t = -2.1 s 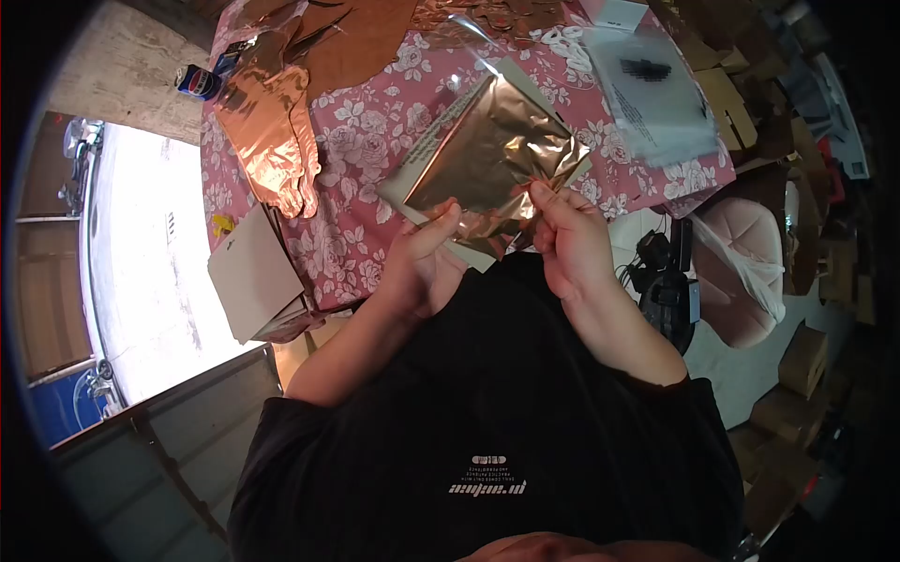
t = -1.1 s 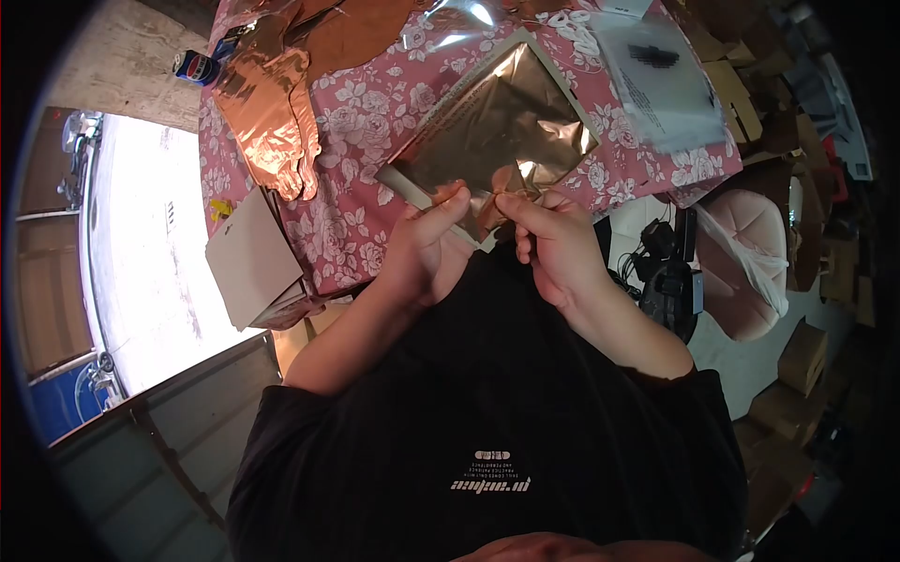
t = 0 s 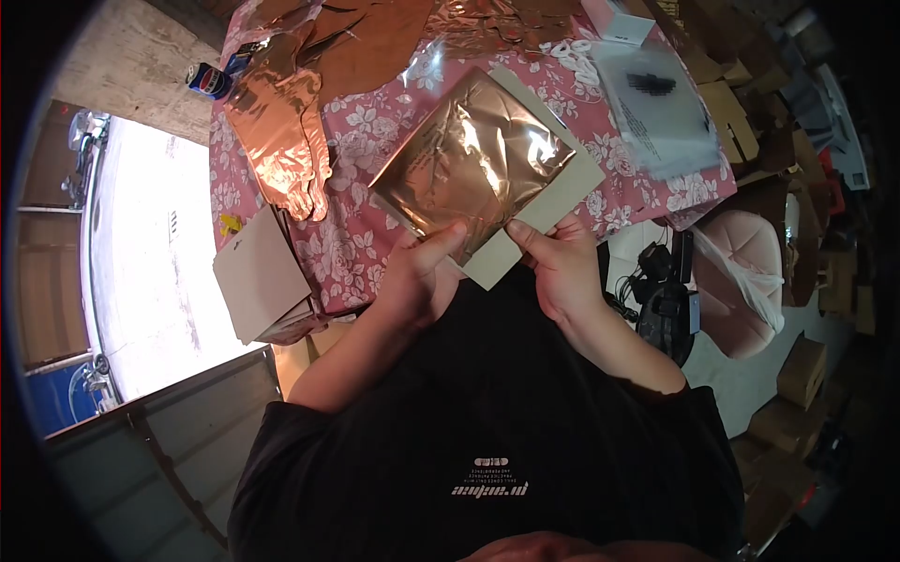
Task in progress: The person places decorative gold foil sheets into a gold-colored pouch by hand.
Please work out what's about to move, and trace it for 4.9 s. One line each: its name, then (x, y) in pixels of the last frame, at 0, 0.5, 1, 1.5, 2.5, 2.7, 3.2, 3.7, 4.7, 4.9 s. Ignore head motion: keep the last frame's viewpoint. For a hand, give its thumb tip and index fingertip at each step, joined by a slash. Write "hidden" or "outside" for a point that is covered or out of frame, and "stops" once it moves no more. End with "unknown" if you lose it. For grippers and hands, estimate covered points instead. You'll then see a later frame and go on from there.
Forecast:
clear pouch with gold foil and backing card: (482, 171) (478, 173) (473, 175) (475, 184) (466, 239) (469, 245) (472, 249) (468, 237) (468, 240) (466, 228)
left hand: (463, 218)/(468, 206) (439, 218)/(445, 195) (427, 224)/(442, 201) (368, 223)/(380, 192) (428, 274)/(420, 257) (434, 278)/(414, 278) (431, 275)/(426, 261) (433, 260)/(430, 239) (439, 241)/(444, 206) (421, 228)/(433, 197)
right hand: (515, 223)/(519, 212) (527, 226)/(522, 216) (524, 216)/(521, 201) (536, 220)/(535, 218) (549, 211)/(569, 173) (538, 220)/(565, 184) (528, 234)/(524, 218) (511, 235)/(523, 203) (504, 232)/(505, 205) (530, 215)/(546, 172)

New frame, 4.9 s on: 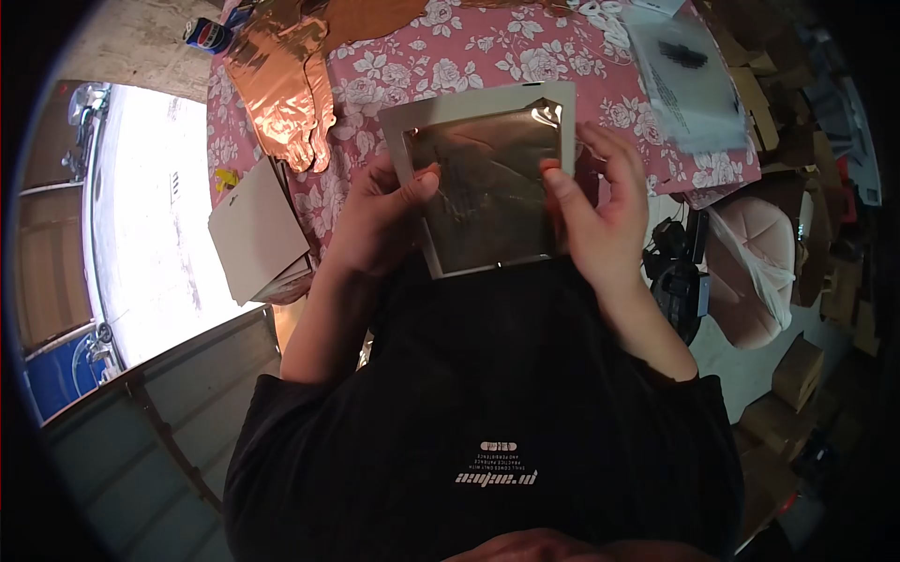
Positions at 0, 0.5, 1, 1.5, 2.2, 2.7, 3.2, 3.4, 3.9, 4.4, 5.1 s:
clear pouch with gold foil and backing card: (484, 183) (486, 194) (470, 199) (473, 201) (484, 175) (478, 174) (474, 165) (481, 154) (474, 158) (458, 165) (463, 172)
left hand: (433, 179)/(447, 147) (431, 199)/(440, 169) (425, 204)/(427, 169) (419, 191)/(419, 166) (394, 169)/(408, 161) (396, 151)/(412, 154) (399, 160)/(419, 163) (379, 159)/(400, 160) (384, 162)/(394, 152) (408, 168)/(414, 168) (412, 161)/(419, 142)
right hand: (555, 173)/(575, 129) (554, 206)/(549, 192) (545, 209)/(542, 190) (544, 199)/(544, 191) (561, 195)/(562, 183) (557, 202)/(559, 203) (559, 199)/(575, 199) (549, 218)/(562, 222) (547, 224)/(549, 221) (530, 197)/(532, 172) (513, 161)/(526, 128)

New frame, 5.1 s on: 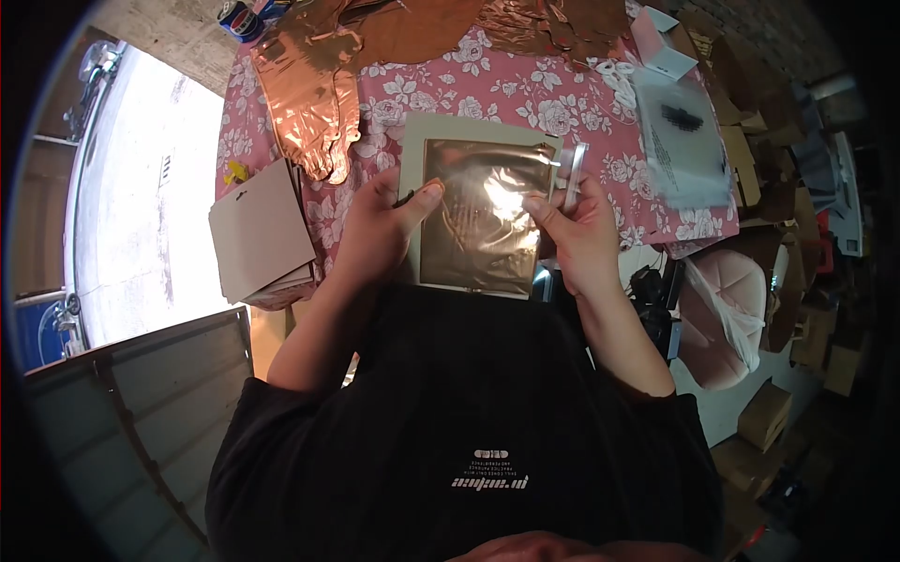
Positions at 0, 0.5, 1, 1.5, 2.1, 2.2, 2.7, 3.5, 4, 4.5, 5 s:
clear pouch with gold foil and backing card: (481, 207) (475, 185) (479, 158) (477, 162) (477, 166) (478, 166) (478, 167) (481, 168) (479, 170) (469, 176) (464, 180)
thin clear straw: hidden hidden hidden hidden (567, 205) (565, 207) (565, 189) (562, 185) hidden hidden hidden
left hand: (438, 190)/(444, 173) (446, 160)/(426, 127) (522, 226)/(512, 168) (500, 231)/(514, 197) (520, 218)/(528, 177) (519, 217)/(527, 181) (501, 221)/(526, 178) (510, 211)/(528, 185) (496, 232)/(504, 196) (479, 256)/(482, 220) (464, 267)/(468, 237)
right hand: (527, 203)/(540, 174) (595, 168)/(625, 149) (667, 39)/(664, 35) (672, 33)/(674, 24) (587, 226)/(588, 215) (585, 221)/(585, 211) (584, 206)/(585, 196) (576, 199)/(579, 193) (575, 210)/(575, 182) (569, 187)/(571, 165) (558, 191)/(558, 164)

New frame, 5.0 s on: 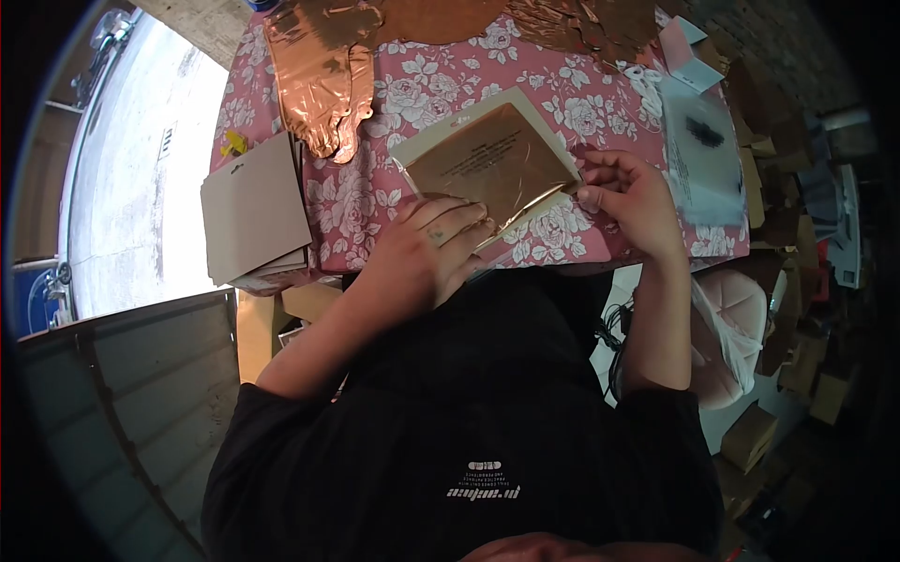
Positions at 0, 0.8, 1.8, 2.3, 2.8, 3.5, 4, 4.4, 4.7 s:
clear pouch with gold foil and backing card: (484, 171) (478, 168) (468, 186) (565, 271) (617, 335) (575, 367) (574, 361) (568, 356) (566, 351)
left hand: (475, 265)/(483, 234) (406, 173)/(372, 113) (411, 213)/(413, 191) (540, 259)/(564, 252) (601, 255)/(650, 256) (599, 242)/(636, 239) (574, 286)/(607, 284) (569, 271)/(597, 274) (576, 256)/(591, 257)
right hand: (582, 193)/(583, 164) (577, 157)/(573, 122) (573, 259)/(574, 199) (614, 247)/(614, 208) (619, 302)/(641, 247) (611, 315)/(620, 269) (603, 320)/(613, 278) (593, 309)/(593, 269) (595, 300)/(593, 264)

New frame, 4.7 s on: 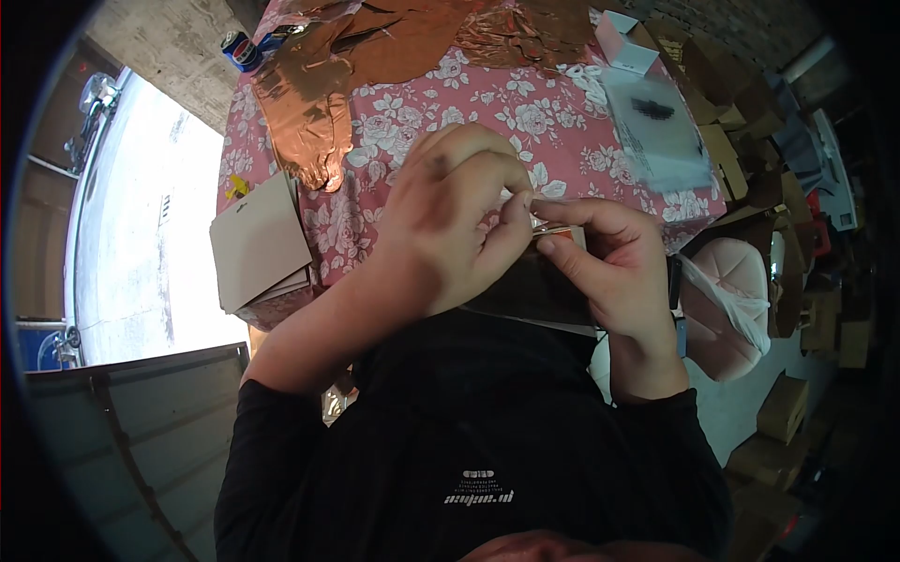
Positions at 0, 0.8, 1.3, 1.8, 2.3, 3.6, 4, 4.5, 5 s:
clear pouch with gold foil and backing card: (529, 287) (579, 220) (560, 227) (503, 279) (479, 290) (477, 295) (462, 275) (434, 273) (276, 332)
thin adhesive liner strip: (539, 221) (481, 316) hidden hidden hidden hidden hidden hidden hidden
left hand: (514, 200)/(519, 191) (463, 324)/(463, 318) (408, 283)/(410, 263) (370, 245)/(391, 193) (377, 242)/(403, 226) (401, 249)/(403, 214) (398, 221)/(396, 220) (371, 246)/(373, 244) (200, 360)/(204, 349)
right hand: (546, 242)/(536, 211) (676, 187)/(670, 168) (652, 181)/(644, 161) (585, 206)/(571, 188) (544, 231)/(537, 211) (528, 247)/(525, 233) (506, 223)/(500, 200) (467, 233)/(466, 232) (453, 233)/(437, 224)

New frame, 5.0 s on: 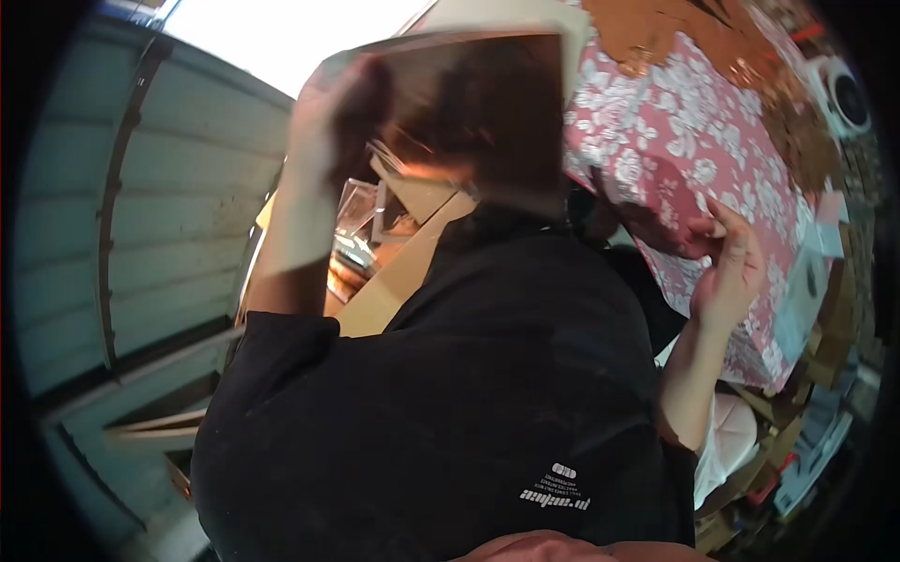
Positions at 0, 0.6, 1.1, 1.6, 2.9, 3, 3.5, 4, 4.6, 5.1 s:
clear pouch with gold foil and backing card: (457, 119) (349, 219) hidden hidden hidden hidden hidden hidden hidden hidden
large copper-gold foil letter sheet: (731, 49) (731, 49) (731, 49) (731, 49) (768, 45) (791, 42) hidden hidden (720, 150) (733, 154)
left hand: (355, 62)/(369, 58) (309, 222)/(297, 235) (594, 75)/(615, 54) (724, 76)/(730, 67) (773, 7)/outside unknown
right hand: (738, 227)/(713, 201) (679, 259)/(678, 258) (723, 213)/(731, 209) (764, 175)/(770, 169) (729, 87)/(740, 82) (728, 86)/(739, 77) (814, 133)/(858, 148) (845, 219)/(844, 221) (765, 239)/(784, 233) (767, 259)/(802, 240)

